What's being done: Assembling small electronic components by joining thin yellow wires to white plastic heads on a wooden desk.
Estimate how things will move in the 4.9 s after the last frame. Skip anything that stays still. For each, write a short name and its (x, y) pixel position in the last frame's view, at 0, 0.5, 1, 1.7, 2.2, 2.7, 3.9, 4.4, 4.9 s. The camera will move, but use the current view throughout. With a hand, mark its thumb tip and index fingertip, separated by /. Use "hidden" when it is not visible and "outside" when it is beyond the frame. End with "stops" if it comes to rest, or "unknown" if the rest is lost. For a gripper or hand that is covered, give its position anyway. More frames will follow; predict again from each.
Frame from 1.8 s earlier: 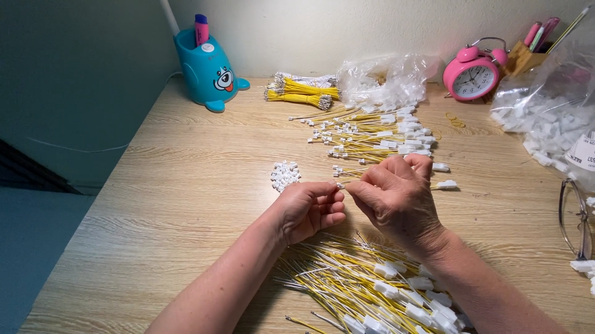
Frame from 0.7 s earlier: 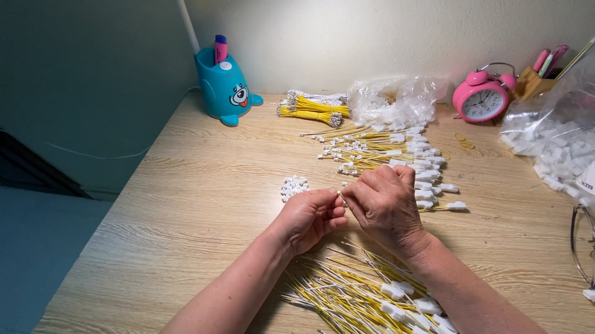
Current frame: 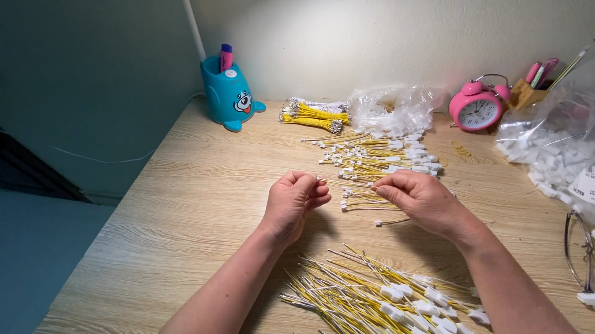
yellow and white wire pair with white plug: hidden hidden hidden (413, 218) (415, 216) (401, 217) (395, 217) stops
left hand: (320, 179)/(315, 179) (313, 177)/(313, 171) (327, 185)/(329, 175) (382, 288)/(385, 262) (354, 276)/(360, 271) (328, 204)/(331, 204) (331, 212)/(330, 200) (320, 202)/(316, 189) (309, 201)/(311, 202)
right hand: (379, 187)/(373, 192) (381, 188)/(382, 196) (400, 221)/(400, 204) (443, 287)/(438, 271) (428, 216)/(428, 215) (378, 214)/(383, 217) (344, 211)/(342, 219) (349, 210)/(352, 215) (347, 214)/(349, 217)

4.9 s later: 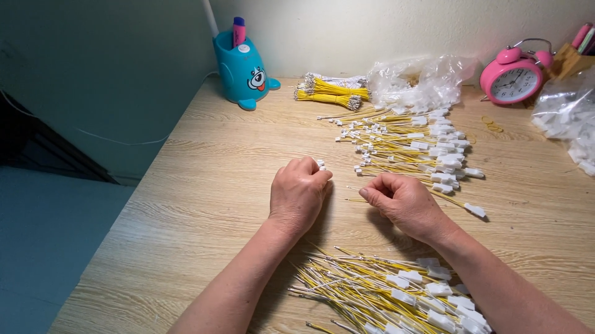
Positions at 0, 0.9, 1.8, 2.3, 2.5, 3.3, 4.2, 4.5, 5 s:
left hand: (326, 180)/(327, 180) (332, 172)/(332, 171) (345, 187)/(346, 177) (345, 185)/(348, 180) (345, 186)/(347, 180) (349, 188)/(352, 183) (350, 191)/(355, 187) (349, 190)/(354, 184) (347, 187)/(349, 182)

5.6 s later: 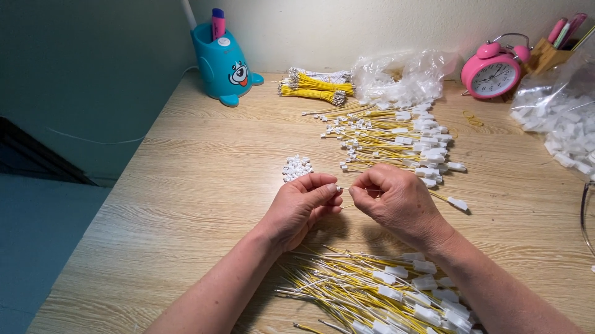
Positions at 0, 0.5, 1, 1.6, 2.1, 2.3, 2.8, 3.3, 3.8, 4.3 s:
yellow and white wire pair with white plug: (405, 190) (405, 190) (405, 191) (405, 192) (411, 185) (410, 179) stops
tiny white plastic connector head: (338, 187) (339, 188) (339, 189) (340, 189) (349, 172) stops
left hand: (335, 185)/(336, 180) (337, 187)/(339, 183) (336, 187)/(339, 184) (336, 186)/(339, 184) (344, 169)/(348, 168) (344, 165)/(348, 164) (341, 168)/(345, 167) (336, 165)/(341, 165) (338, 168)/(342, 166) (340, 169)/(345, 167)
right hand: (353, 191)/(355, 193) (352, 190)/(356, 193) (350, 192)/(353, 195) (347, 191)/(351, 195) (357, 173)/(360, 173) (355, 167)/(359, 169) (349, 169)/(351, 170) (354, 172)/(356, 173) (356, 172)/(362, 173) (358, 172)/(364, 174)

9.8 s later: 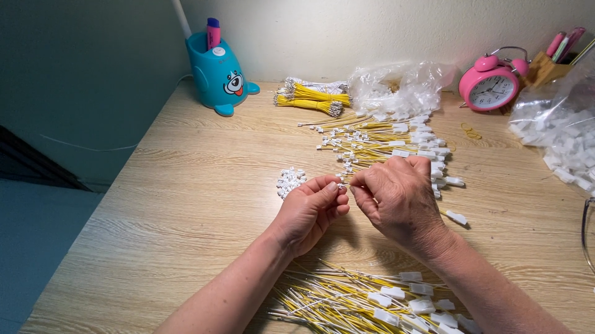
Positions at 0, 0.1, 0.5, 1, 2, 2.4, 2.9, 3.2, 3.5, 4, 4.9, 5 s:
right hand: (353, 185)/(356, 189) (354, 184)/(356, 189) (354, 185)/(358, 190) (356, 185)/(360, 193) (354, 188)/(359, 192) (352, 187)/(358, 191) (349, 190)/(355, 193) (353, 185)/(359, 187) (352, 189)/(360, 192) (352, 190)/(360, 196) (351, 192)/(352, 185) (355, 193)/(358, 174)

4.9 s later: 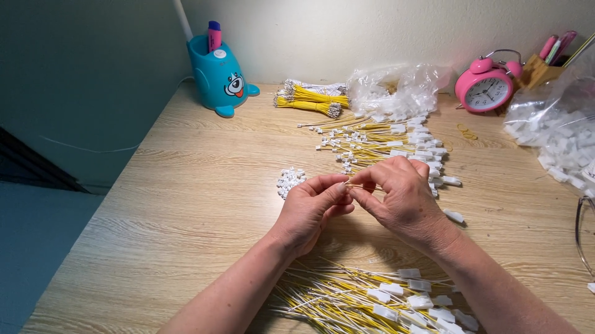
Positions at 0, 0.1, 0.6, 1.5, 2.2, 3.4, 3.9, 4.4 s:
yellow and white wire pair with white plug: (406, 196) (406, 197) (390, 185) (384, 181) (385, 178) (384, 173) (384, 182) (384, 182)
yellow and white wire pair with white plug: hidden hidden hidden hidden hidden hidden (374, 222) (355, 202)
tiny white plastic connector head: (347, 184) (345, 184) (334, 175) (335, 177) (340, 179) (339, 175) hidden hidden
left hand: (345, 184)/(348, 179) (341, 182)/(345, 177) (328, 171)/(331, 170) (328, 178)/(330, 177) (333, 184)/(336, 182) (334, 179)/(332, 170) (354, 203)/(359, 194) (350, 229)/(365, 232)
right hand: (351, 190)/(352, 184) (355, 192)/(358, 173) (380, 198)/(379, 194) (411, 191)/(403, 181) (420, 169)/(413, 193) (419, 164)/(415, 181) (414, 249)/(410, 235) (382, 231)/(402, 229)

